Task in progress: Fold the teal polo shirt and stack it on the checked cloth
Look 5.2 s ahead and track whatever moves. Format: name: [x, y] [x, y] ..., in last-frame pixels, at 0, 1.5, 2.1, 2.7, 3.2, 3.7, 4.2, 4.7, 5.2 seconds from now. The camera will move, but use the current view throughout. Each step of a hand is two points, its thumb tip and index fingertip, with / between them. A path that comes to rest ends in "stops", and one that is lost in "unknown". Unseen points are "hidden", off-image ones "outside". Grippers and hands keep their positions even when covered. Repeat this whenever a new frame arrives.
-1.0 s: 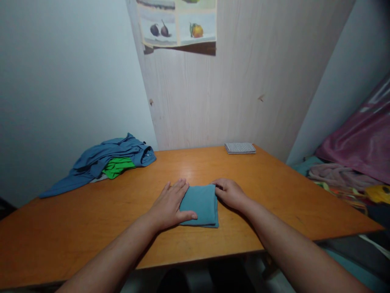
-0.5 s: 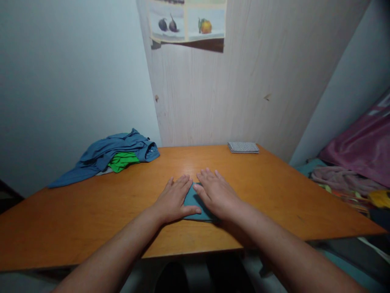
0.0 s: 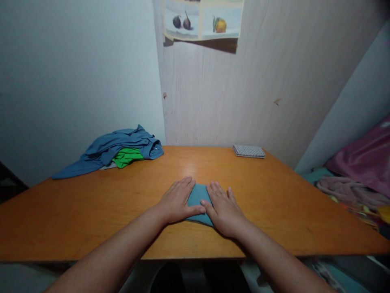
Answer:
left hand: [204, 212]/[196, 183] [200, 189]/[197, 177] [207, 192]/[201, 186] [205, 191]/[200, 186] [202, 190]/[198, 184] [202, 190]/[198, 184] [202, 191]/[199, 185] [203, 190]/[199, 185] [188, 175]/[192, 175]
right hand: [203, 202]/[207, 187] [238, 207]/[231, 203] [238, 207]/[232, 204] [236, 209]/[231, 207] [233, 210]/[229, 209] [233, 211]/[230, 210] [233, 212]/[229, 210] stops

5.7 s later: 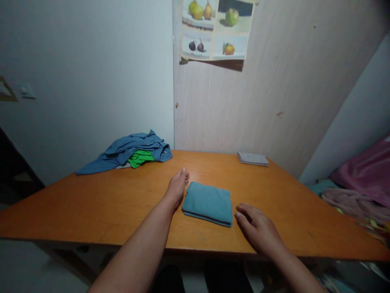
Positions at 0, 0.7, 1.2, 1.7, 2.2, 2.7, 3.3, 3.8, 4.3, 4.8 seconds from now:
teal polo shirt: [208, 203] [208, 203] [207, 200] [216, 187] [208, 196] [205, 200] [203, 200] [219, 194] [208, 194] [208, 191]
left hand: [185, 168]/[190, 176] [192, 172]/[196, 181] [190, 171]/[195, 180] [182, 165]/[200, 174] [202, 177]/[206, 174] [200, 176]/[203, 174] [199, 175]/[200, 174] [201, 175]/[201, 179] [203, 178]/[207, 179] [190, 185]/[189, 180]
right hand: [240, 215]/[236, 209] [219, 224]/[213, 203] [212, 216]/[206, 213] [226, 187]/[223, 186] [220, 190]/[215, 187] [216, 192]/[211, 189] [214, 193]/[209, 189] [223, 183]/[221, 185] [210, 184]/[208, 183] [227, 186]/[225, 181]

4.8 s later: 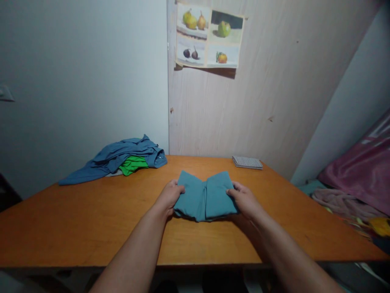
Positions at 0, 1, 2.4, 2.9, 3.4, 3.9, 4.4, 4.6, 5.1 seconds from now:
teal polo shirt: [205, 198] [205, 201] [209, 201] [204, 202] [209, 203] [209, 203] [209, 188] stops
left hand: [187, 192]/[185, 187] [192, 199]/[192, 190] unknown
right hand: [225, 192]/[223, 187] [217, 204]/[219, 193] [248, 188]/[249, 189] [255, 196]/[256, 198] [260, 197]/[260, 199] [260, 197]/[258, 197] [254, 185]/[254, 185] [254, 181]/[254, 176] [243, 184]/[237, 177]

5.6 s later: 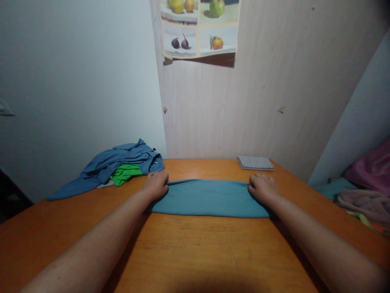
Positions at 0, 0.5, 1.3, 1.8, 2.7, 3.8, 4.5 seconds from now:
teal polo shirt: [208, 198] [208, 198] [205, 206] [210, 233] [208, 230] [205, 204] [208, 207]
left hand: [165, 186]/[166, 184] [162, 187]/[166, 186] [136, 227]/[145, 223] [129, 270]/[134, 263] [157, 190]/[154, 189] [156, 192]/[150, 196] [155, 211]/[152, 210]
right hand: [252, 186]/[252, 186] [253, 190]/[245, 178] [270, 212]/[269, 214] [299, 262]/[292, 252] [258, 193]/[263, 195] [269, 199]/[277, 204] [274, 220]/[278, 222]

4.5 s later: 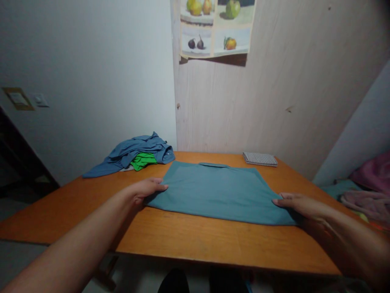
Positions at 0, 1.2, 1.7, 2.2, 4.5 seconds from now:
left hand: [172, 189]/[168, 189] [160, 197]/[157, 197] [160, 206]/[154, 200] [169, 194]/[167, 193] [160, 195]/[161, 192]
right hand: [271, 203]/[275, 206] [291, 220]/[297, 222] [290, 227]/[285, 214] [283, 210]/[282, 202] unknown

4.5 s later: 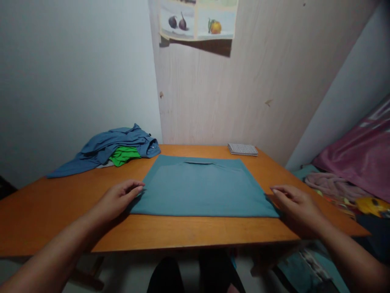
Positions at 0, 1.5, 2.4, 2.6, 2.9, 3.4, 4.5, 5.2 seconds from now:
teal polo shirt: [201, 186] [202, 190] [201, 179] stops
left hand: [145, 190]/[146, 187] [122, 207]/[125, 207] [152, 166]/[148, 166] [155, 164]/[150, 164] [155, 164]/[151, 165] [156, 164]/[153, 164] [184, 176]/[179, 168] [161, 168]/[157, 166]

